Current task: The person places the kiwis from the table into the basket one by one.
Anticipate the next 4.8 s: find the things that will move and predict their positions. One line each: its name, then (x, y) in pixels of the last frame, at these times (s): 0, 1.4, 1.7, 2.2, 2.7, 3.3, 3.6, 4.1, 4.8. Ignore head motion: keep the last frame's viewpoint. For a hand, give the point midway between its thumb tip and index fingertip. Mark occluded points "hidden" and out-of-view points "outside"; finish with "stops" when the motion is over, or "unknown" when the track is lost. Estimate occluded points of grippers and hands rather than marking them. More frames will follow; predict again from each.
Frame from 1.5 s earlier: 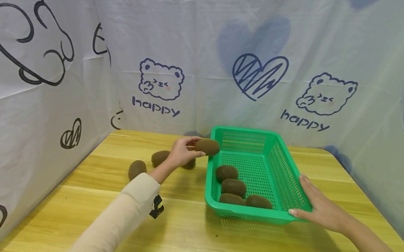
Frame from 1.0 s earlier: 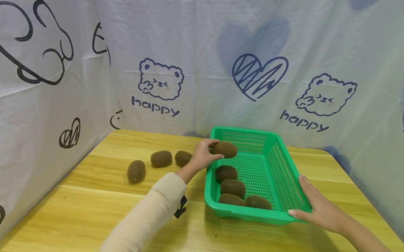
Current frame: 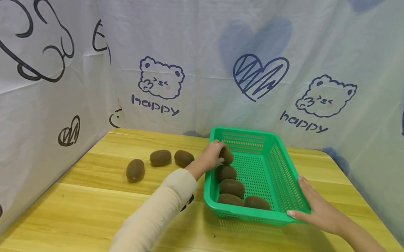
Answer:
brown kiwi: (225, 155) (260, 160) stops
brown kiwi: (184, 158) (185, 159) (185, 159) (186, 160) (187, 161) (188, 161) (188, 162) (189, 159) (193, 148)
left hand: (223, 152) (189, 153) (187, 155) (185, 156) (184, 158) (185, 158) (185, 157) (186, 156) (188, 147)

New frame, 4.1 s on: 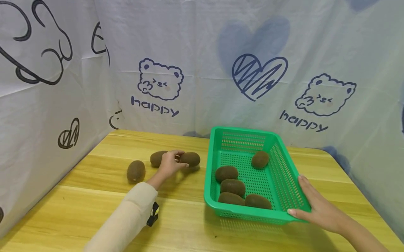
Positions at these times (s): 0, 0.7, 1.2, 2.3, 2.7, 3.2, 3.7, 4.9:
brown kiwi: (189, 160) (193, 149) (201, 147) (251, 175) (253, 183) (258, 181) (260, 175) (260, 175)
left hand: (186, 157) (188, 148) (195, 147) (243, 171) (247, 177) (249, 177) (242, 168) (184, 159)

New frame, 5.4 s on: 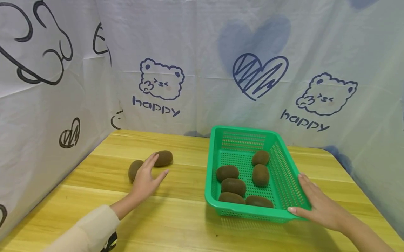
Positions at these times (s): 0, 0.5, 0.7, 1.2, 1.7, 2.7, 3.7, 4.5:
brown kiwi: (136, 171) (136, 171) (138, 170) (137, 170) (137, 169) (147, 169) (167, 168) (195, 162)
left hand: (164, 161) (147, 164) (142, 165) (140, 169) (138, 168) (146, 167) (165, 166) (191, 161)

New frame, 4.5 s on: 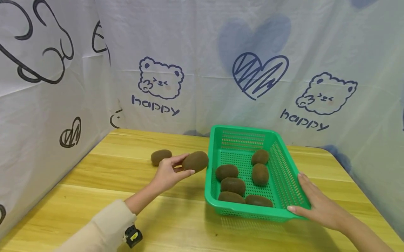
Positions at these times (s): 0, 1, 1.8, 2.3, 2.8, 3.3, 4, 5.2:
brown kiwi: (195, 162) (227, 165) (256, 178) (263, 186) (258, 189) stops
left hand: (191, 160) (222, 162) (251, 174) (260, 181) (258, 178) (247, 163) (226, 157) (171, 153)

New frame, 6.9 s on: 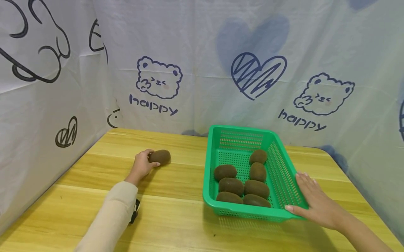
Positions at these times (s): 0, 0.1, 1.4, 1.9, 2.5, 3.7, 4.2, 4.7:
brown kiwi: (160, 157) (160, 157) (169, 153) (179, 142) (205, 139) (225, 156) (221, 153) (221, 147)
left hand: (157, 155) (158, 155) (167, 151) (176, 142) (201, 138) (221, 153) (221, 153) unknown

